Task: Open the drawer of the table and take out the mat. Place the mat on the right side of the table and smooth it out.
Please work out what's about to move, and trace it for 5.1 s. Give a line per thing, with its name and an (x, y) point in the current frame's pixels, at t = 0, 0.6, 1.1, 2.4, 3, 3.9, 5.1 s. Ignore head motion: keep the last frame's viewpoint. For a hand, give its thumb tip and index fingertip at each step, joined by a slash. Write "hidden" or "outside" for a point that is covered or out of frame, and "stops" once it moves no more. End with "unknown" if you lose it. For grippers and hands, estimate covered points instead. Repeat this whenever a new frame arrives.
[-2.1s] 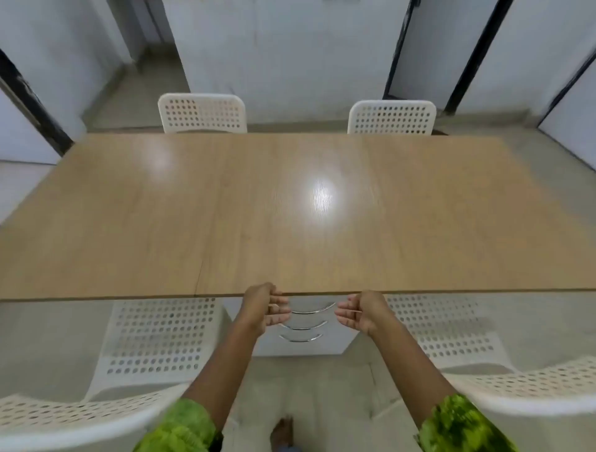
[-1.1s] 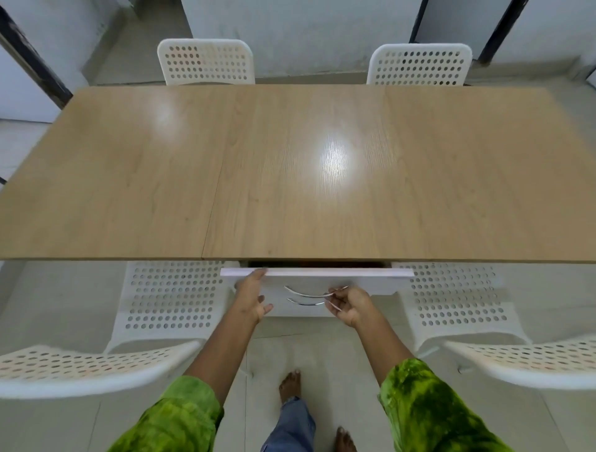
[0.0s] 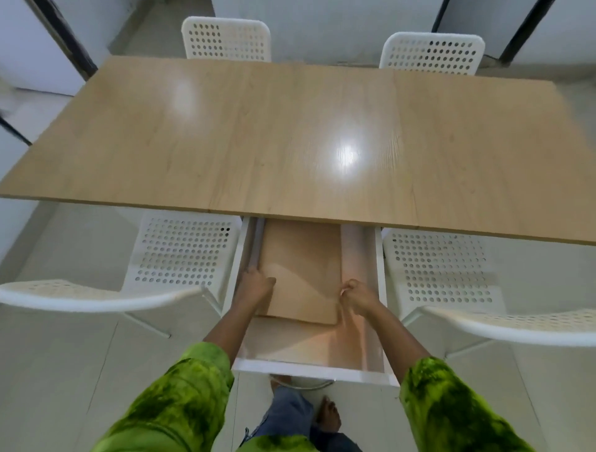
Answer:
stack of tan mats: (301, 272) (290, 288) (316, 283) (331, 166) (302, 167) (313, 169) (262, 167)
left hand: (273, 277)/(254, 268) (269, 288)/(264, 289) (274, 314)/(279, 298) (288, 169)/(288, 142) (273, 187)/(276, 188) (227, 183)/(215, 176) (215, 175)/(217, 165)
right hand: (348, 296)/(339, 293) (332, 289)/(335, 297) (372, 268)/(375, 261) (371, 167)/(369, 158) (346, 178)/(359, 163) (291, 183)/(299, 168) (372, 178)/(386, 177)

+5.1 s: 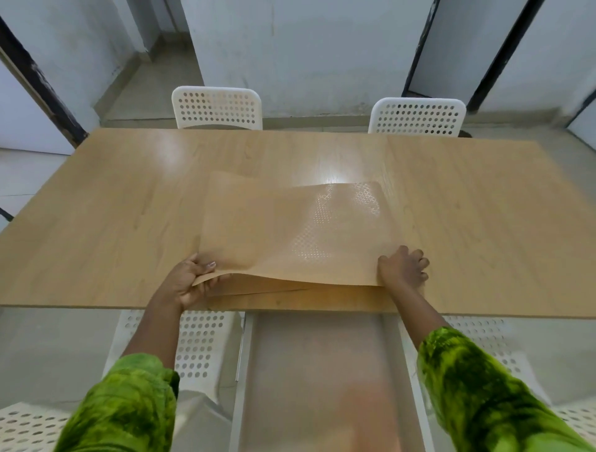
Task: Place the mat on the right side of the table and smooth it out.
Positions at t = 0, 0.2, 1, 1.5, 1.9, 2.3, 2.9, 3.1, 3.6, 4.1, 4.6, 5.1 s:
tan textured mat: (298, 233) (303, 243) (473, 256) (528, 255) (528, 254) (516, 258) (513, 258) (513, 258) (501, 258) stops
left hand: (216, 267)/(218, 257) (220, 263)/(223, 260) (407, 256)/(407, 230) (463, 263)/(444, 234) (463, 271)/(448, 251) (466, 284)/(446, 264) (466, 283)/(444, 263) (466, 283)/(444, 266) (516, 230)/(501, 210) (491, 222)/(463, 204) (519, 223)/(490, 203) (562, 260)/(518, 236)
right hand: (388, 258)/(401, 254) (405, 265)/(419, 262) outside outside outside outside outside outside (526, 228)/(517, 210) (555, 221)/(553, 207) (532, 221)/(527, 205) (580, 253)/(566, 235)

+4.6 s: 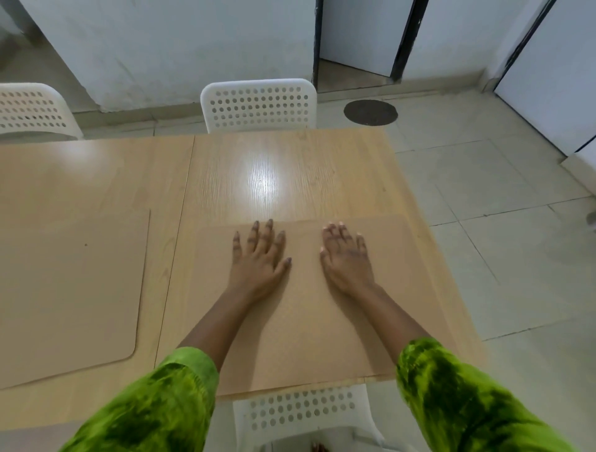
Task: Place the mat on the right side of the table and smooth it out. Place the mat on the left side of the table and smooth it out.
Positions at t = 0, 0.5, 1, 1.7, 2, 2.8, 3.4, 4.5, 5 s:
tan textured mat: (58, 294) (58, 294) (58, 294) (58, 294) (58, 294) (58, 294) (58, 294) (71, 283) (67, 286)
left hand: (288, 257)/(279, 226) (307, 317)/(285, 276) (258, 323)/(229, 290) (180, 327)/(181, 309) outside outside outside outside outside
right hand: (324, 247)/(328, 223) (335, 303)/(344, 268) (385, 314)/(402, 284) (324, 309)/(318, 301) (186, 366)/(166, 379) outside outside outside outside

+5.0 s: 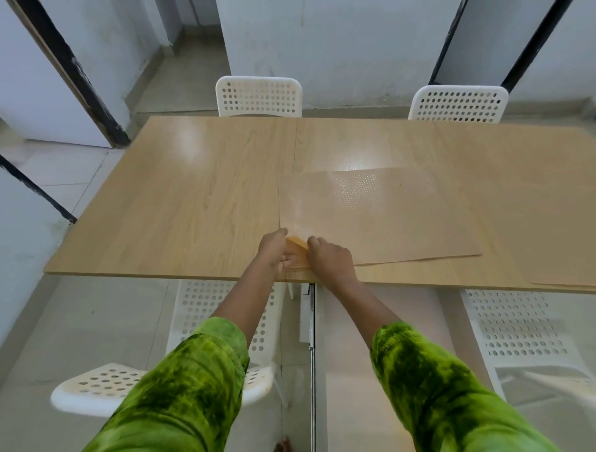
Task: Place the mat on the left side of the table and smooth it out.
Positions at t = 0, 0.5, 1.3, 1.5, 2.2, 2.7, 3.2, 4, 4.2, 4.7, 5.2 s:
tan textured mat: (371, 216) (333, 250) (278, 245) (213, 245) (178, 220) (181, 222) (174, 223) (162, 220) stops
left hand: (286, 231)/(287, 236) (253, 265)/(254, 261) (166, 261)/(176, 249) (87, 262)/(101, 246) (64, 221)/(75, 205) (76, 224)/(82, 227) (74, 230)/(80, 223) (61, 220)/(63, 225) (65, 220)/(66, 225) (135, 198)/(133, 182) (148, 193)/(147, 176)
right hand: (316, 253)/(317, 253) (427, 260)/(433, 253) (371, 238)/(373, 235) (310, 239)/(306, 236) (258, 220)/(253, 214) (260, 226)/(269, 225) (259, 225)/(271, 221) (254, 225)/(266, 221) (255, 226)/(266, 222) (201, 205)/(212, 193) (205, 186)/(218, 175)

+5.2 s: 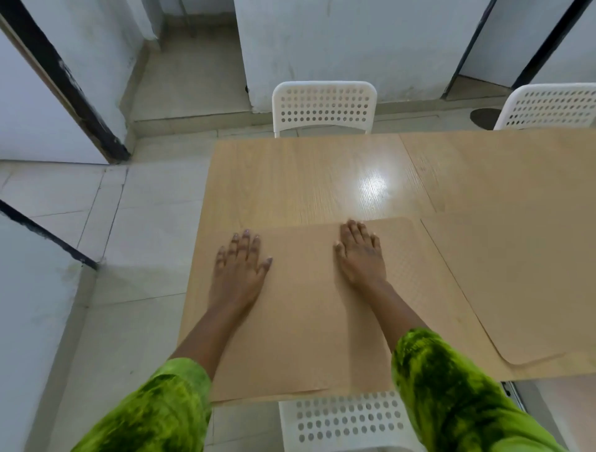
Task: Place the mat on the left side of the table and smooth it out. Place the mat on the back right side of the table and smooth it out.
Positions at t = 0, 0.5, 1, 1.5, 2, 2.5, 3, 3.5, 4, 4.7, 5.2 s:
tan textured mat: (531, 278) (531, 278) (531, 278) (531, 278) (531, 278) (545, 270) (559, 263) (478, 265) (465, 269) (236, 224) (207, 199)
left hand: (267, 258)/(254, 233) (269, 268)/(248, 246) (304, 316)/(284, 285) (291, 314)/(272, 278) (451, 301)/(439, 284) (479, 316)/(491, 327) (544, 318)/(541, 316) (411, 287)/(423, 282) (385, 285)/(393, 259) (49, 264)/(66, 231) (31, 201)/(46, 178)
right hand: (340, 242)/(346, 222) (370, 246)/(384, 228) (365, 298)/(378, 271) (386, 294)/(400, 271) (493, 336)/(505, 310) (509, 342)/(514, 346) (557, 327)/(548, 334) outside outside (338, 283)/(346, 289) (270, 244)/(268, 245)

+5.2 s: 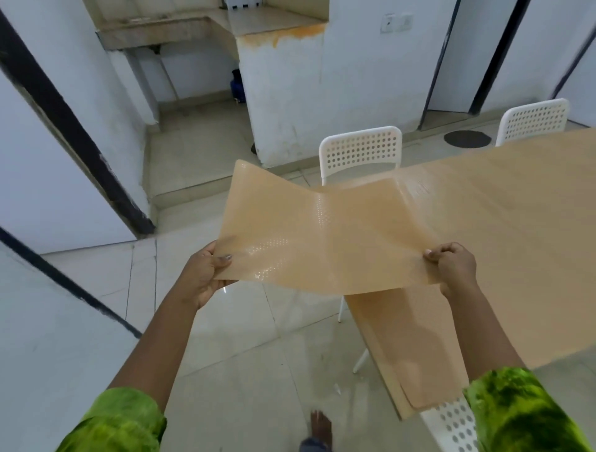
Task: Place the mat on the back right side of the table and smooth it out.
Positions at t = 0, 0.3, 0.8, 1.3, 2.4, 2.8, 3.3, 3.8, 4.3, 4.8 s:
tan textured mat: (326, 238) (332, 201) (342, 167) (375, 163) (369, 173) (374, 178) (382, 175) (385, 182) stops
left hand: (231, 259)/(236, 239) (247, 197)/(253, 182) (274, 140)/(283, 132) (330, 114)/(342, 112) (409, 141)/(421, 147) (416, 160)/(417, 162) (426, 171)/(429, 173) (434, 175)/(438, 177) (435, 175)/(439, 178) (437, 175)/(446, 178)
right hand: (425, 256)/(435, 254) (409, 216)/(414, 215) (394, 198)/(394, 195) (393, 202)/(394, 199) (309, 197)/(309, 207) (307, 197)/(311, 209) (310, 194)/(312, 208) (314, 201)/(313, 212) (315, 205)/(311, 216) (314, 205)/(309, 217)

